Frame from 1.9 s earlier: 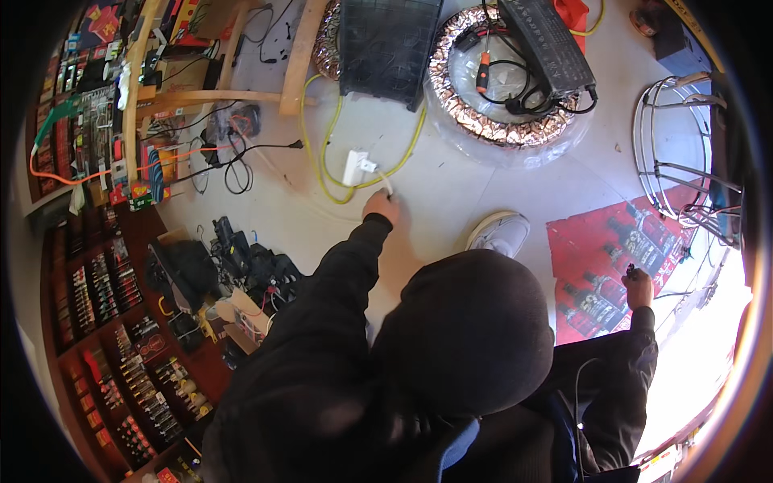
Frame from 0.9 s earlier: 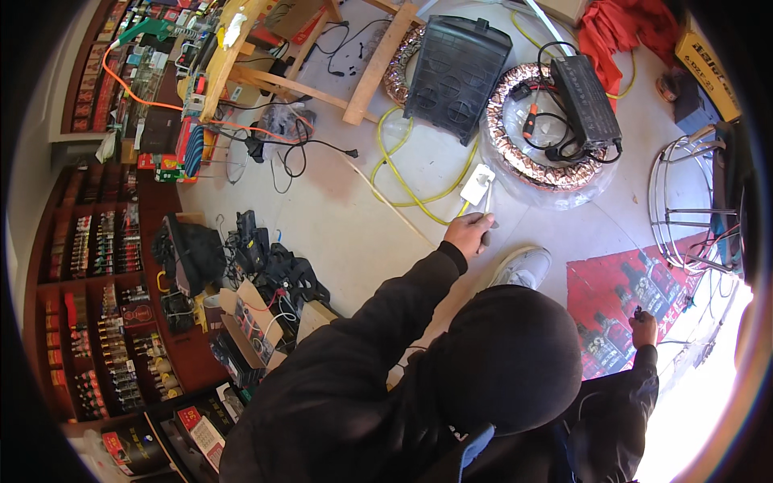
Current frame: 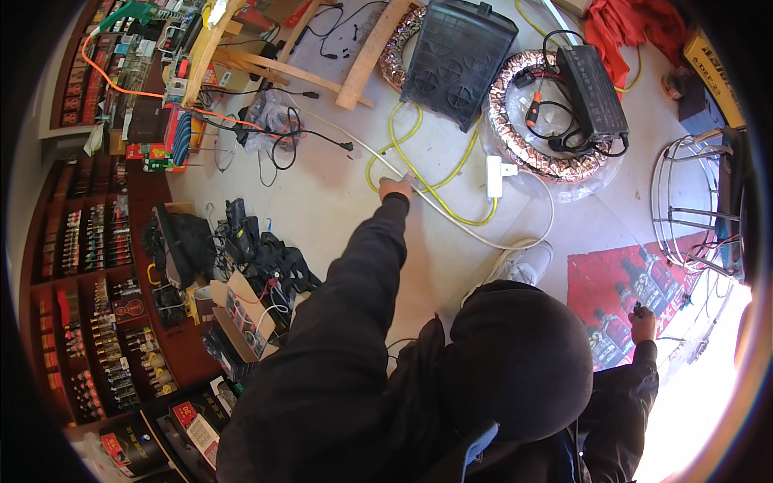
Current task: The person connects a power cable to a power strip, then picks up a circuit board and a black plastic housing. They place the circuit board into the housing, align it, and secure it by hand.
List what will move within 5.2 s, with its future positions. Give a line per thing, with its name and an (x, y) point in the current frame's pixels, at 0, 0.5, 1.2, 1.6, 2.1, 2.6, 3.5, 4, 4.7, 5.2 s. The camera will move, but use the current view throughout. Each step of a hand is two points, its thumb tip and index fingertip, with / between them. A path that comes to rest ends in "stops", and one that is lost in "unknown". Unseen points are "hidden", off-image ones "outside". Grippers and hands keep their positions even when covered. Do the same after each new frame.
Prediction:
white power strip with white cord: hidden hidden (337, 172) (335, 173) (378, 193) (396, 202) (396, 202) (396, 202) (564, 221) hidden
white socket block with yellow cord: (494, 176) (494, 176) (494, 176) (494, 176) (494, 176) (491, 187) (458, 186) (429, 168) (465, 135) hidden
left hand: (409, 171)/(393, 185) (433, 189)/(434, 195) (456, 216)/(459, 211) (421, 157)/(417, 164) (508, 252)/(508, 249) (494, 188)/(486, 175) (459, 187)/(457, 170) (415, 158)/(419, 158) (350, 113)/(341, 125) (730, 142)/(692, 197)
right hand: (631, 316)/(634, 313) (633, 316)/(636, 316) (633, 323)/(637, 323) (629, 325)/(636, 315) (563, 239)/(566, 228) (523, 207)/(523, 190) (570, 245)/(577, 255) (566, 229)/(576, 195) (661, 318)/(649, 330) (640, 315)/(645, 298)

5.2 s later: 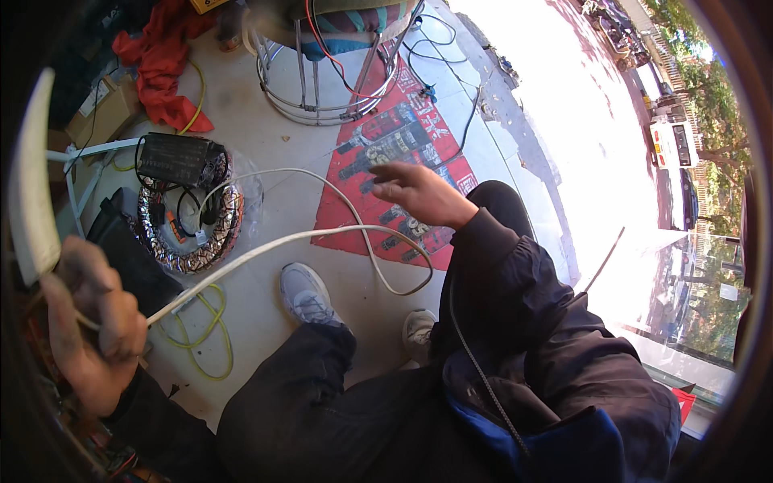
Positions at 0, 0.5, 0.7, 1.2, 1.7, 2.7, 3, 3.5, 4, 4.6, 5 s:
white power strip with white cord: (36, 181) (381, 110) (354, 147) (350, 156) (353, 144) (394, 138) (396, 142) (435, 110) (392, 114) (372, 113) (368, 109)
black power cable plug: hidden hidden hidden (393, 180) (398, 134) (404, 145) (403, 150) (438, 113) hidden hidden hidden
left hand: (38, 275)/(98, 279) (354, 121)/(333, 138) (354, 162)/(350, 151) (345, 159)/(339, 164) (353, 157)/(346, 153) (390, 160)/(385, 144) (395, 166)/(390, 154) (369, 189)/(364, 182) (209, 153)/(213, 152) (201, 216)/(198, 216) (255, 236)/(253, 232)
right hand: (377, 192)/(371, 171) (366, 116)/(348, 119) (351, 154)/(337, 163) (398, 188)/(400, 179) (404, 142)/(401, 132) (410, 147)/(408, 143) (410, 151)/(407, 151) (450, 113)/(455, 102) (373, 155)/(371, 152) (336, 195)/(334, 193) (256, 277)/(258, 269)

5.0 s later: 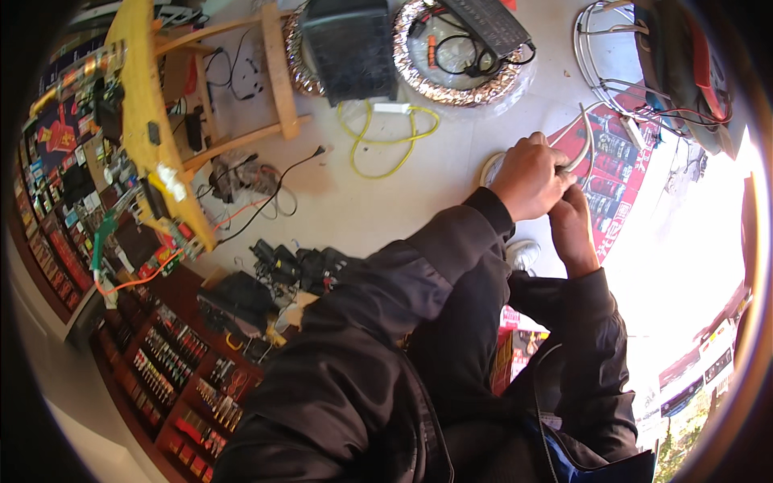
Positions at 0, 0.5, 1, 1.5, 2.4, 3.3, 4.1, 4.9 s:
white power strip with white cord: (633, 132) (636, 145) (623, 135) (625, 137) (586, 286) (604, 198) (612, 221) (615, 222)
white socket block with yellow cord: (391, 107) (391, 107) (391, 107) (404, 100) (367, 112) (404, 170) (397, 170) (401, 175)
left hand: (569, 177)/(560, 164) (320, 244)/(333, 238) (388, 187)/(390, 190) (396, 91)/(407, 105) (322, 125)/(377, 119) (407, 148)/(438, 162) (418, 149)/(420, 163) (419, 155)/(425, 167)
right hand: (543, 188)/(535, 174) (397, 410)/(382, 396) (408, 267)/(413, 263) (411, 225)/(419, 221) (418, 253)/(412, 229) (437, 202)/(447, 181) (417, 189)/(427, 173) (424, 181)/(420, 169)

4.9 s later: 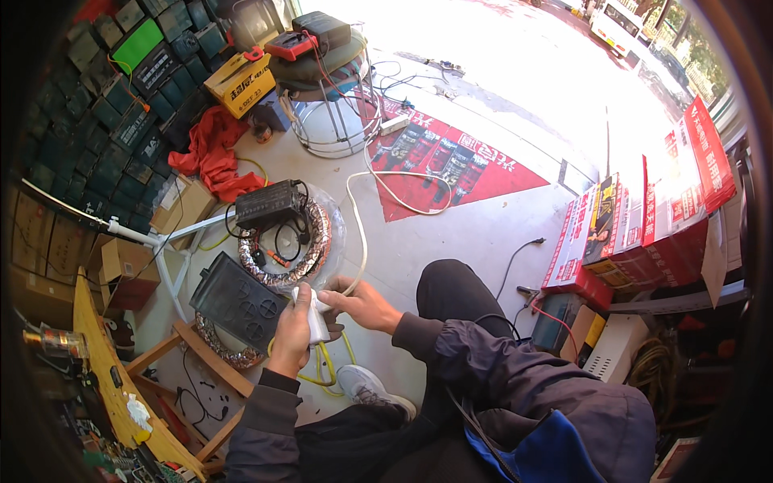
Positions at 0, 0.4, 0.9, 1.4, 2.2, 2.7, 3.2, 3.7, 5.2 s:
white power strip with white cord: (395, 123) (393, 124) (393, 125) (393, 123) (393, 124) (393, 124) (393, 124) (392, 123) (359, 116)
white socket block with yellow cord: (313, 315) (317, 317) (318, 316) (319, 317) (319, 317) (319, 318) (319, 317) (321, 317) (313, 285)
left hand: (296, 284)/(325, 297) (301, 287)/(324, 299) (302, 288)/(327, 297) (306, 287)/(327, 298) (307, 287)/(327, 299) (308, 288)/(331, 299) (320, 289)/(335, 299) (321, 291)/(334, 303) (310, 262)/(305, 267)
right hand: (321, 294)/(323, 301) (320, 295)/(331, 314) (321, 295)/(335, 315) (322, 295)/(335, 316) (322, 295)/(335, 316) (323, 297)/(333, 317) (324, 298)/(328, 316) (326, 298)/(334, 317) (318, 262)/(329, 288)

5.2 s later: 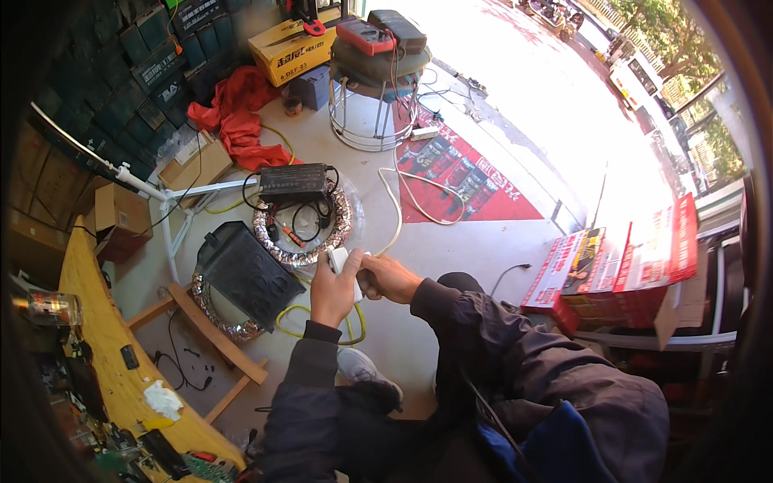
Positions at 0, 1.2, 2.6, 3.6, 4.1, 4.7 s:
white power strip with white cord: (425, 133) (454, 85) (459, 74) (433, 111) (430, 128) (426, 148)
white socket block with yellow cord: (345, 273) (488, 123) (493, 106) (282, 290) (275, 252) (281, 185)
left hand: (357, 254)/(341, 256) (456, 118)/(463, 155) (461, 97)/(460, 137) (280, 274)/(255, 313) (291, 260)/(274, 275) (384, 170)/(385, 174)
right hand: (357, 254)/(363, 279) (481, 109)/(478, 141) (489, 77)/(481, 107) (493, 128)/(489, 137) (446, 167)/(448, 178) (440, 166)/(435, 171)

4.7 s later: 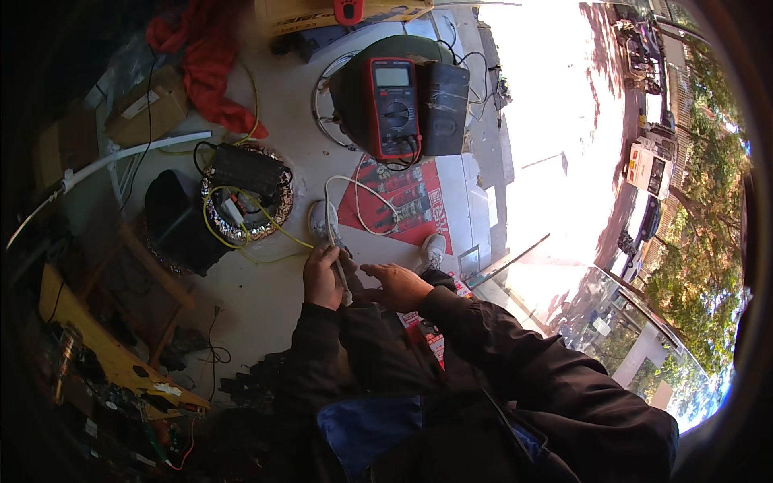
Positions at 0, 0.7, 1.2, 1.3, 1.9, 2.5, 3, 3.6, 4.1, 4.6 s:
white power strip with white cord: (394, 167) (399, 149) stops
small black cooling fan: hidden hidden (517, 98) (517, 98) (517, 98) (517, 98) (517, 98) (497, 96) (486, 94) (496, 96)
left hand: (328, 245)/(330, 234) (355, 267)/(328, 252) (534, 149)/(527, 136) (533, 125)/(527, 114) (539, 113)/(532, 104) (537, 131)/(534, 128) (520, 95)/(514, 89) (540, 111)/(537, 105) (548, 110)/(545, 104) (552, 112)/(548, 105)
right hand: (365, 293)/(366, 273) (552, 230)/(547, 223) (590, 195)/(586, 191) (587, 176)/(583, 172) (566, 138)/(562, 132) (541, 114)/(540, 107) (506, 99)/(505, 86) (494, 88)/(490, 85) (498, 95)/(496, 90) (499, 92)/(497, 81)

